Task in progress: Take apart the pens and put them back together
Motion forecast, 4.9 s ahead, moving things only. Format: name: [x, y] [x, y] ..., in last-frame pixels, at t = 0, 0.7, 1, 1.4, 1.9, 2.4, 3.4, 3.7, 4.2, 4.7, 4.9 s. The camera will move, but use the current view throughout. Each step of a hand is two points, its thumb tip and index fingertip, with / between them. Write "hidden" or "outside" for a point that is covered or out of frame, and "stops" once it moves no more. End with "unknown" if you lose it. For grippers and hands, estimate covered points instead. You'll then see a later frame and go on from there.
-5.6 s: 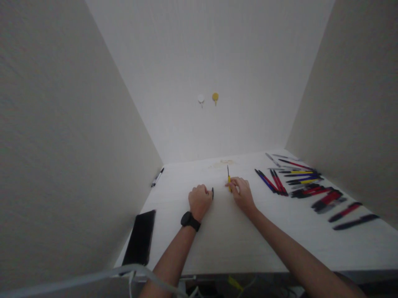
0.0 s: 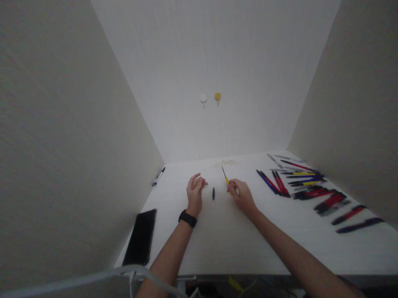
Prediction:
left hand: [203, 180]/[199, 175] [202, 179]/[200, 175] [204, 180]/[202, 175] [203, 179]/[203, 175] [202, 178]/[203, 174] [199, 176]/[206, 177] [203, 179]/[202, 179] [203, 179]/[203, 179] stops

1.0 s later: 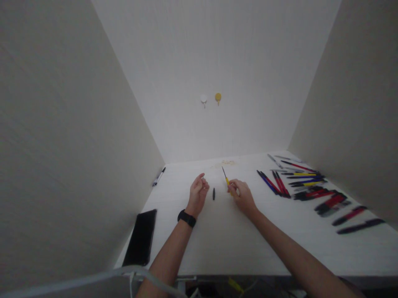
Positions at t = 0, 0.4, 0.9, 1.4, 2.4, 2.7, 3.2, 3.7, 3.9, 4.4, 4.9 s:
left hand: [204, 180]/[203, 175] [204, 179]/[203, 175] [202, 178]/[203, 174] [199, 177]/[207, 177] [203, 179]/[203, 179] [203, 179]/[203, 179] [206, 180]/[204, 179] [206, 181]/[205, 180] [207, 181]/[206, 180] [214, 185]/[213, 185] [214, 186]/[213, 185]

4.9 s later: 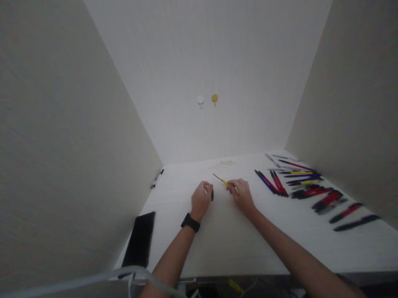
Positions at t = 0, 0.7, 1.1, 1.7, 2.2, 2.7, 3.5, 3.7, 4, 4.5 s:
yellow pen barrel with refill: [228, 185] [228, 188] [226, 191] [226, 191] [226, 193] [225, 191] [226, 193] [225, 195] [223, 196] [225, 202]
black pen grip and tip: [212, 195] [198, 181] [199, 181] [207, 183] [212, 185] [211, 184] [213, 185] stops
left hand: [213, 187]/[212, 186] [199, 180]/[199, 183] [199, 179]/[199, 184] [208, 182]/[206, 183] [214, 185]/[212, 184] [213, 185]/[212, 183] [216, 187]/[216, 186] [216, 188]/[216, 187] stops
right hand: [229, 186]/[227, 187] [227, 187]/[226, 187] [224, 190]/[224, 189] [223, 191]/[224, 190] [221, 193]/[225, 193] [223, 190]/[221, 190] [223, 193]/[225, 194] [223, 192]/[223, 198] [222, 191]/[221, 196] [220, 195]/[219, 202]

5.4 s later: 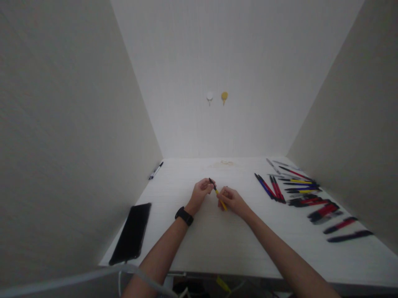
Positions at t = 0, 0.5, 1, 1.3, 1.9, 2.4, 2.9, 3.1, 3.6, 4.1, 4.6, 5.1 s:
yellow pen barrel with refill: [221, 200] [221, 200] [222, 200] [220, 201] [220, 200] [221, 200] [221, 200] [222, 201] [222, 200] [215, 189] [212, 185] [210, 185]
black pen grip and tip: [213, 184] [212, 184] [212, 184] [212, 185] [212, 185] [213, 185] [211, 185] [212, 186] [212, 186] [204, 180] [197, 178] [196, 179]
black pen end cap with clip: [228, 188] [228, 188] [228, 188] [228, 188] [228, 188] [228, 188] [228, 188] [228, 188] [228, 188] [228, 189] [223, 190] [220, 191]
left hand: [215, 184]/[215, 185] [214, 183]/[214, 185] [213, 183]/[214, 184] [214, 184]/[215, 185] [214, 184]/[214, 185] [213, 185]/[215, 186] [213, 182]/[215, 186] [213, 183]/[216, 189] [213, 184]/[216, 188] [204, 178]/[206, 180] [198, 176]/[197, 181] [198, 176]/[197, 182]
right hand: [217, 195]/[221, 198] [218, 194]/[217, 199] [217, 195]/[216, 198] [217, 196]/[217, 202] [218, 195]/[216, 203] [217, 196]/[218, 203] [216, 197]/[219, 199] [217, 197]/[218, 202] [217, 197]/[220, 200] [229, 185]/[229, 191] [227, 191]/[226, 192] [226, 193]/[222, 191]

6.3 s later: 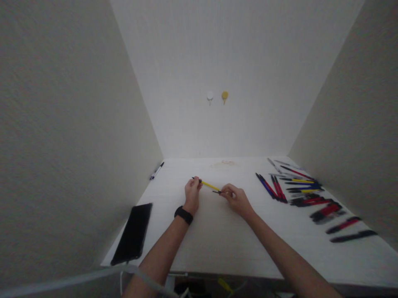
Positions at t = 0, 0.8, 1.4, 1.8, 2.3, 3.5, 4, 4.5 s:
yellow pen barrel with refill: [210, 186] [211, 188] [211, 190] [217, 196] [254, 181] [260, 188] stops
black pen grip and tip: [197, 180] [198, 180] [200, 180] [210, 183] [251, 172] [257, 177] stops
black pen end cap with clip: [218, 192] [221, 193] [219, 198] [224, 208] hidden [263, 197] stops
gray pen: [154, 172] [154, 172] [154, 172] [154, 172] [154, 172] hidden hidden [166, 168]
left hand: [198, 176]/[199, 182] [199, 176]/[199, 181] [201, 176]/[202, 181] [212, 180]/[210, 186] [203, 177]/[206, 174] [160, 177]/[159, 175] [155, 176]/[155, 175] [161, 176]/[160, 173]
right hand: [221, 193]/[222, 194] [221, 194]/[222, 194] [219, 195]/[220, 197] [217, 198]/[221, 203] [254, 184]/[257, 188] [239, 186]/[241, 191] stops

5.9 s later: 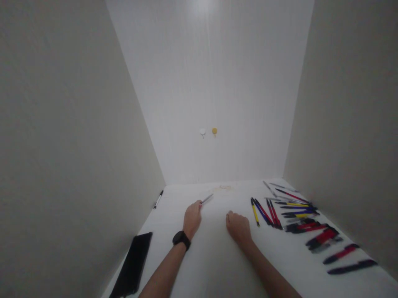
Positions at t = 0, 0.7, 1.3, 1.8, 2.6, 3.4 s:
gray pen: [204, 201] [219, 207] [219, 214] [217, 219] [214, 220] [213, 220]
left hand: [199, 207]/[202, 203] [216, 213]/[216, 212] [211, 205]/[218, 207] [209, 206]/[214, 207] [209, 207]/[215, 210] [208, 207]/[212, 213]
right hand: [229, 214]/[231, 219] [222, 208]/[220, 207] [220, 211]/[217, 217] [218, 218]/[217, 228] [216, 225]/[217, 227] [215, 226]/[220, 226]

